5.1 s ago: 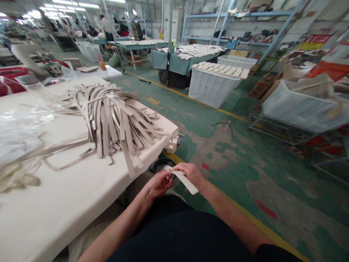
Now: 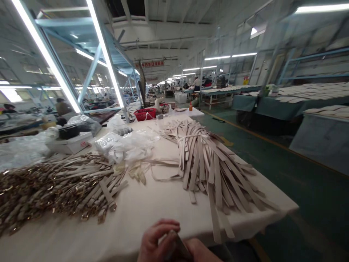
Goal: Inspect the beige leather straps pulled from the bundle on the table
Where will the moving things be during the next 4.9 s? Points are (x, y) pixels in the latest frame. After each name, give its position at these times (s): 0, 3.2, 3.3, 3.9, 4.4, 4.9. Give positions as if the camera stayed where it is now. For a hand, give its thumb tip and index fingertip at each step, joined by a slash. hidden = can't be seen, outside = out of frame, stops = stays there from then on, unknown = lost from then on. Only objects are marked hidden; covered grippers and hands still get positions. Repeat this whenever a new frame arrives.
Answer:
beige leather strap: (181, 247) hidden (262, 225) (220, 213) (168, 204) (189, 198)
beige leather strap: hidden hidden (264, 222) (223, 213) (170, 204) (193, 198)
knotted white plastic tie: (164, 171) (161, 204) (160, 205) (158, 200) (143, 218) (160, 233)
left hand: (173, 232)/(177, 227) (141, 231)/(140, 238) (142, 215)/(141, 211) (136, 202)/(137, 199) (133, 224)/(133, 213) (112, 252)/outside

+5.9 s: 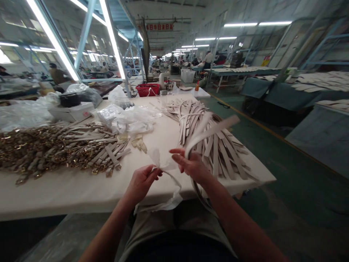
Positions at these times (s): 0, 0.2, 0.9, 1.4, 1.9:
beige leather strap: (189, 156) (167, 158) (183, 163) (176, 169) (167, 164)
beige leather strap: (191, 154) (170, 154) (186, 163) (178, 167) (173, 159)
knotted white plastic tie: (166, 182) (172, 190) (173, 188) (172, 194) (162, 187)
left hand: (161, 169)/(161, 177) (164, 170)/(168, 179) (166, 182)/(168, 201) (162, 180)/(163, 199) (138, 177)/(141, 179)
right hand: (172, 155)/(170, 155) (161, 161)/(169, 169) (171, 160)/(176, 166) (166, 177)/(163, 183) (176, 167)/(179, 173)

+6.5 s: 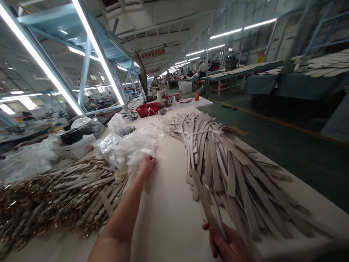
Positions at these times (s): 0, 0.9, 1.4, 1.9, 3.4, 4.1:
beige leather strap: (210, 215) (200, 228) (164, 215) (173, 203) outside outside
beige leather strap: (219, 218) (205, 226) (167, 213) (176, 200) outside outside
clear plastic sleeve: (147, 153) (146, 221) outside (163, 251) (175, 209) (180, 242)
left hand: (154, 159)/(154, 162) (139, 233)/(147, 231) (141, 246)/(147, 238) outside/(167, 251) (185, 244)/(186, 245) outside
right hand: (212, 226)/(203, 229) (190, 223)/(186, 231) (150, 224)/(157, 226) (160, 205)/(165, 209) outside outside

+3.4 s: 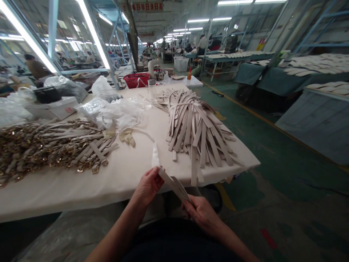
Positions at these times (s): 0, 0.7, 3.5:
beige leather strap: (179, 192) (191, 208) (188, 207)
beige leather strap: (187, 196) (207, 214) (223, 202)
clear plastic sleeve: (154, 149) (156, 166) (167, 169)
left hand: (159, 166)/(159, 168) (176, 188)/(177, 191) (182, 186)/(182, 191)
right hand: (183, 200)/(184, 212) (201, 217)/(201, 228) (208, 202)/(198, 202)

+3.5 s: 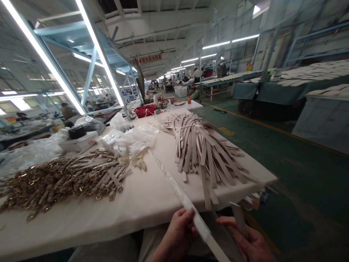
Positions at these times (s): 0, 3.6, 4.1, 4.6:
beige leather strap: (204, 233) outside hidden hidden
beige leather strap: (242, 226) (205, 184) (204, 187) (204, 191)
clear plastic sleeve: (177, 191) outside hidden hidden
left hand: (194, 208)/(196, 215) outside unknown
right hand: (225, 227)/(215, 228) (198, 178)/(195, 185) unknown

